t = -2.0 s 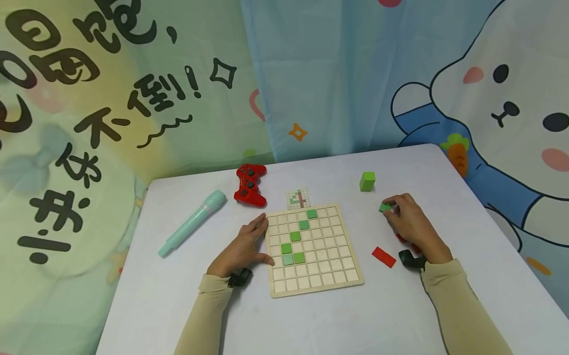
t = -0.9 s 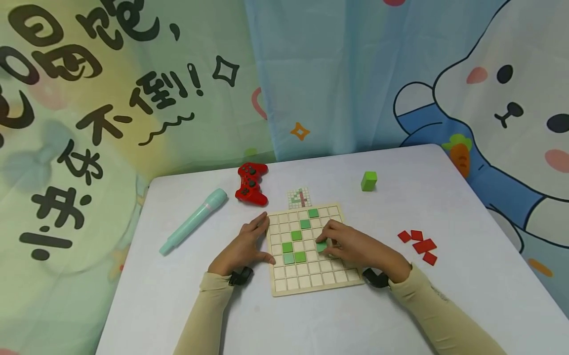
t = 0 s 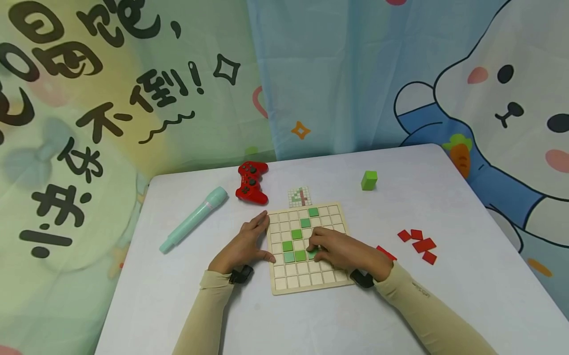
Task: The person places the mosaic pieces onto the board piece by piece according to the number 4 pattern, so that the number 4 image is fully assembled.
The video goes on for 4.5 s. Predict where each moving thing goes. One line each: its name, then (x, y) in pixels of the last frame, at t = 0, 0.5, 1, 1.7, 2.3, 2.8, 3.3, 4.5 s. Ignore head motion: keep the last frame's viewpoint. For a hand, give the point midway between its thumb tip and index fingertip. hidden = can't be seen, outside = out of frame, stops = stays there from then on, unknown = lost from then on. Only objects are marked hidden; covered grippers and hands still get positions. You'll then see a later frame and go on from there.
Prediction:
red square tile: (429, 244) (429, 244) (429, 244) (429, 244) (432, 244) (433, 235) (361, 222) (316, 222)
right hand: (318, 256) (317, 253) (388, 214) (433, 235) (434, 243) (432, 237) (366, 225) (320, 222)

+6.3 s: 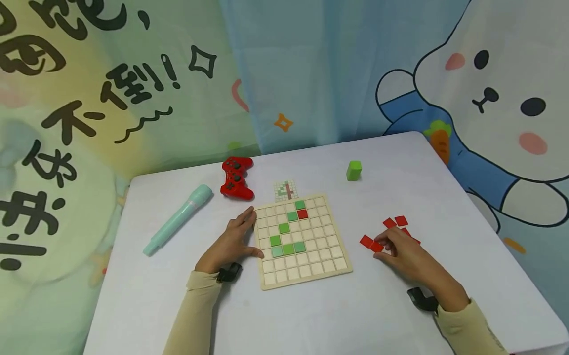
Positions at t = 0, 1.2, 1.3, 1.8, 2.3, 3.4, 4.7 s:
red square tile: (377, 247) (308, 221) stops
red square tile: (366, 242) hidden hidden hidden hidden (365, 242) (308, 234)
right hand: (379, 247) (312, 220) (310, 222) (308, 225) (320, 216) (371, 243) (316, 231)

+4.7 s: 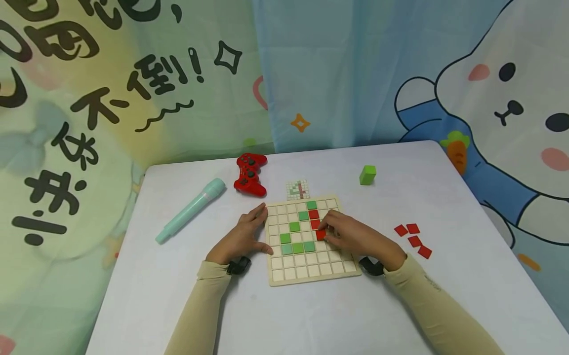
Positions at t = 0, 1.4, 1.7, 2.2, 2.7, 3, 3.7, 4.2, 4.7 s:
red square tile: (401, 230) (401, 230) (401, 230) (403, 230) (402, 230) (401, 229) (389, 229) (346, 239) (323, 246)
right hand: (329, 232) (360, 229) (405, 226) (407, 234) (403, 233) (403, 230) (393, 229) (350, 240) (329, 248)

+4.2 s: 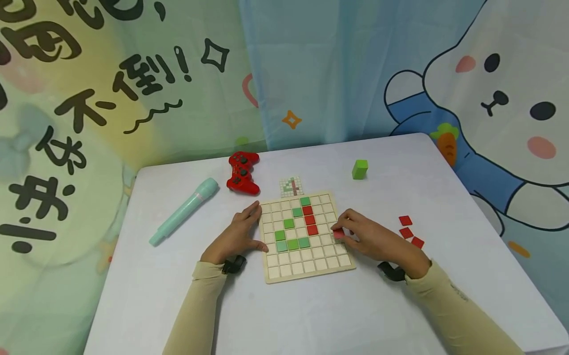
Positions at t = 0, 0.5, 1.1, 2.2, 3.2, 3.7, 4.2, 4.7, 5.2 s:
red square tile: (339, 234) (316, 241) stops
red square tile: (418, 243) (418, 243) (418, 243) (419, 241) (362, 237) (322, 250) (317, 252) stops
right hand: (342, 234) (322, 243) (346, 228) (419, 241) (366, 239) (326, 251) (322, 254) (377, 226) (408, 231)

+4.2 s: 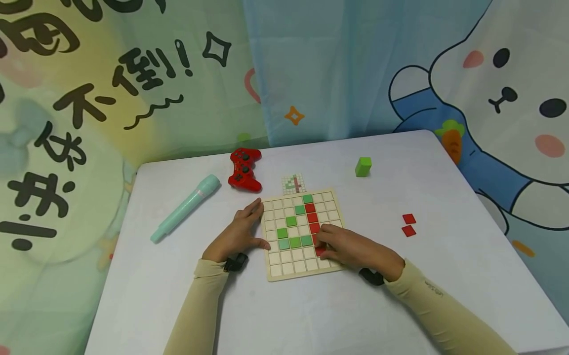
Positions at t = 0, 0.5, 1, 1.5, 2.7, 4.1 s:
red square tile: (409, 231) (409, 231) (410, 230) (409, 230) (327, 262) (324, 262)
right hand: (324, 252) (381, 225) (412, 230) (413, 231) (333, 263) (410, 211)

